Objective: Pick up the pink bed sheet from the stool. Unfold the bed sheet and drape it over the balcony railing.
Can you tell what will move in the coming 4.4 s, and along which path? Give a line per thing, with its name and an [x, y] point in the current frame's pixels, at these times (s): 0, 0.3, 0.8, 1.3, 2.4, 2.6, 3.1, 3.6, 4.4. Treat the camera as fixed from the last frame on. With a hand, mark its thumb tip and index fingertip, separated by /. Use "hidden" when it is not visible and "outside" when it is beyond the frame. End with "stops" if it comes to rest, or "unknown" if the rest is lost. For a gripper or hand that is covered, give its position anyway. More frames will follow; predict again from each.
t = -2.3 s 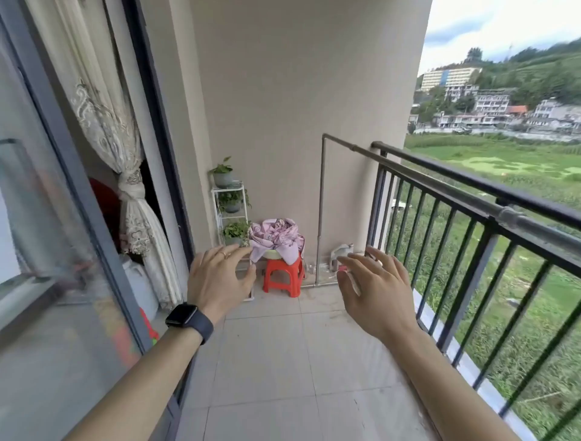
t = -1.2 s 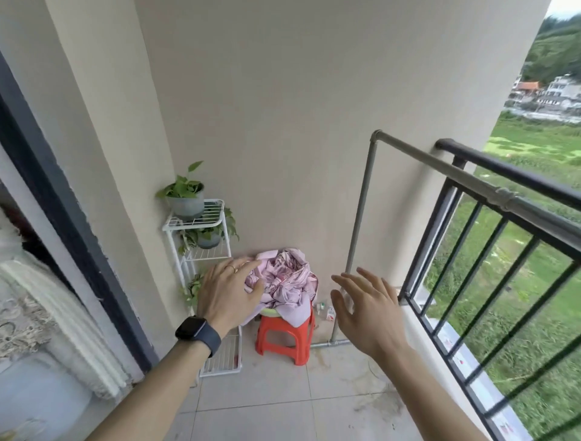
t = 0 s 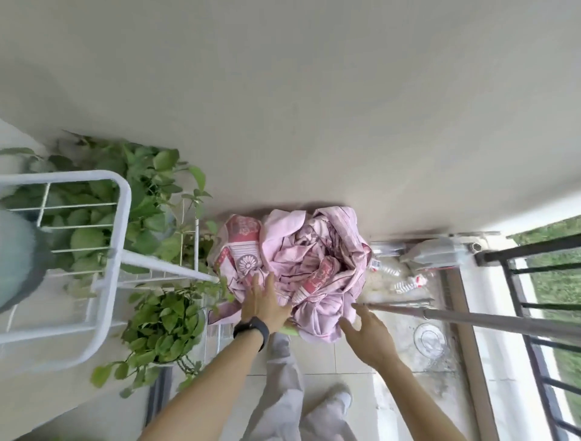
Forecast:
pink patterned bed sheet: [298, 266] [297, 264] [310, 262] [417, 202] hidden hidden hidden hidden hidden
left hand: [292, 303]/[272, 271] [298, 300]/[286, 251] [262, 230]/[263, 223] unknown
right hand: [342, 320]/[352, 305] [327, 261]/[368, 257] [361, 246]/[365, 233] unknown

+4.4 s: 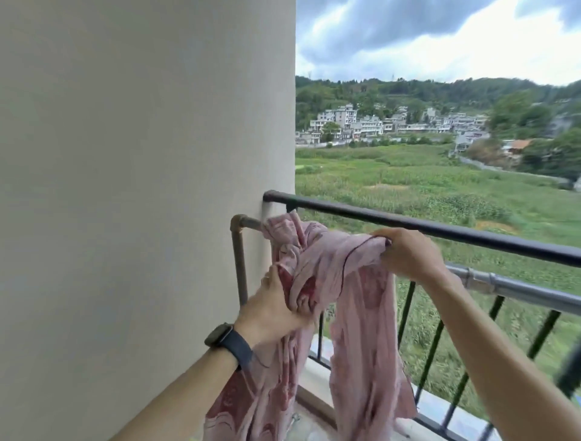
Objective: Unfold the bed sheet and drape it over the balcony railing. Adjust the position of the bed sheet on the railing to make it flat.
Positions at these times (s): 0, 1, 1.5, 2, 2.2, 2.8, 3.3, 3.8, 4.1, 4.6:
pink patterned bed sheet: [336, 273] [306, 316] [305, 316] [327, 338] [349, 345] [363, 352] [326, 328] [308, 311] [311, 339] [307, 336]
left hand: [321, 312]/[288, 267] [292, 252]/[286, 254] [269, 218]/[263, 224] [250, 209]/[244, 223] [261, 234]/[259, 233] [250, 263]/[244, 255] [249, 222]/[249, 221] [257, 199]/[255, 196] [246, 235]/[248, 224] [239, 218]/[247, 223]
right hand: [379, 243]/[364, 229] [306, 284]/[361, 248] [454, 263]/[466, 250] [575, 284]/outside outside [427, 308]/[417, 284] [298, 239]/[314, 217] [341, 229]/[355, 216] [340, 253]/[355, 244] [293, 239]/[308, 230]

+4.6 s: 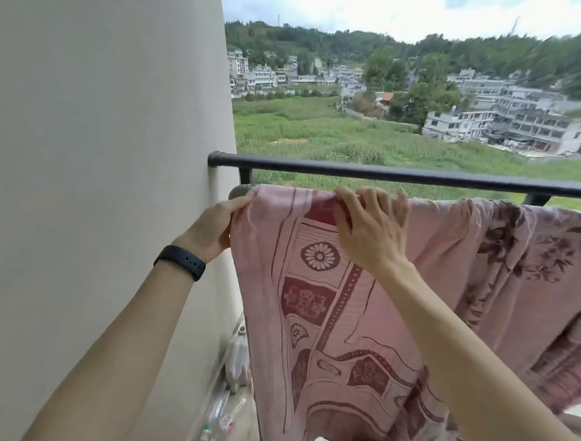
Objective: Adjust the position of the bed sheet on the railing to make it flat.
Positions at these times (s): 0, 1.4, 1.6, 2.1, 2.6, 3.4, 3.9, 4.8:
pink patterned bed sheet: [395, 318] [354, 314] [358, 330] [388, 307] [389, 316] [424, 310] [447, 331] [443, 311]
left hand: [256, 190]/[266, 196] [261, 231]/[257, 232] [261, 257]/[255, 260] [299, 300]/[297, 300] [283, 204]/[283, 206] [181, 148]/[189, 155] [224, 188]/[219, 182] [238, 191]/[239, 184]
right hand: [336, 207]/[342, 193] [265, 189]/[271, 191] [267, 217]/[268, 220] [310, 266]/[304, 203] [346, 212]/[366, 183] [456, 202]/[472, 203] [481, 225]/[494, 192] [321, 226]/[334, 185]

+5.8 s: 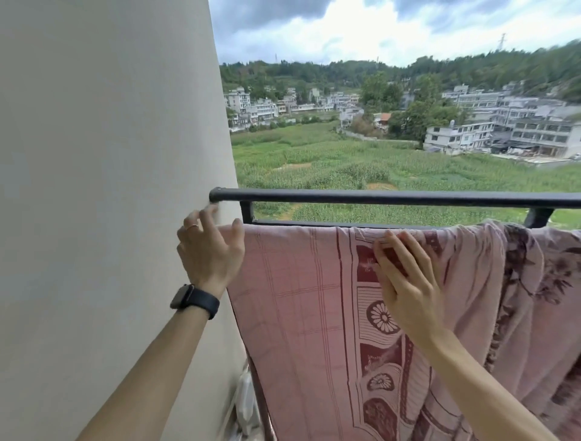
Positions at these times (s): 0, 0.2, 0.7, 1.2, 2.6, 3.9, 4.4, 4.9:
pink patterned bed sheet: [399, 350] [412, 336] [459, 338] [552, 350] [550, 353] [563, 362] outside outside
left hand: [236, 222]/[218, 214] [304, 229]/[298, 219] [386, 243]/[374, 213] [457, 238]/[422, 236] [440, 242]/[431, 226] [421, 259]/[403, 224] outside/[561, 240] outside
right hand: [380, 262]/[377, 243] [390, 244]/[391, 234] [521, 233]/[532, 208] outside outside outside outside outside

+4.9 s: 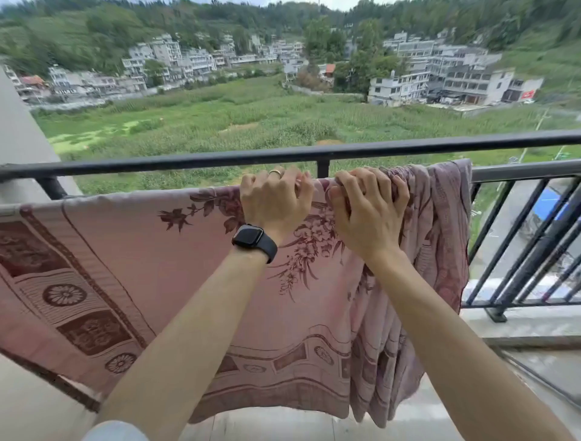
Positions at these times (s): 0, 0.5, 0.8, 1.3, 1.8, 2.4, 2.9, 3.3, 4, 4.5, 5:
pink patterned bed sheet: [290, 296] [325, 287] [348, 285] [440, 287] [489, 279] [477, 274] [512, 282] outside outside outside outside
left hand: [301, 172]/[287, 185] [331, 162]/[317, 162] [402, 175]/[370, 182] [476, 151]/[448, 155] [487, 162]/[458, 176] [540, 173]/[499, 172] [564, 173]/[536, 167] outside outside outside outside
right hand: [338, 187]/[340, 178] [448, 173]/[448, 173] [484, 181]/[487, 166] [512, 183]/[514, 166] outside outside outside outside outside outside outside

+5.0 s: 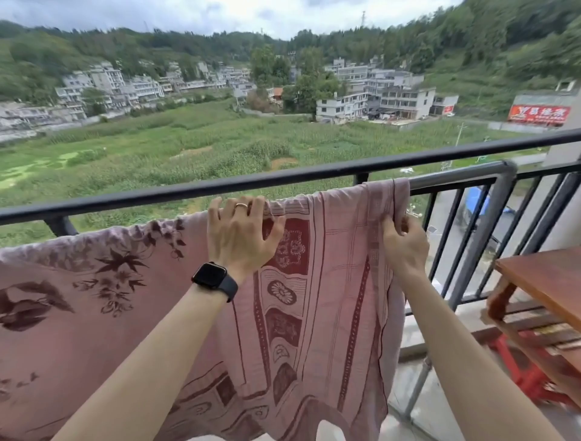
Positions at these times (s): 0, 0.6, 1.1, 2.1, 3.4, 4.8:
pink patterned bed sheet: [227, 332] [294, 298] [387, 271] [475, 240] [453, 237] [539, 192]
left hand: [277, 218]/[257, 207] [329, 190]/[304, 202] [407, 176]/[373, 191] [522, 163]/[500, 156] [494, 272]/[498, 284] [507, 155]/[478, 156]
right hand: [388, 214]/[387, 221] [442, 178]/[452, 183] [501, 148]/[496, 154] [515, 164]/[511, 160] [485, 242]/[493, 241] [523, 152]/[515, 155]

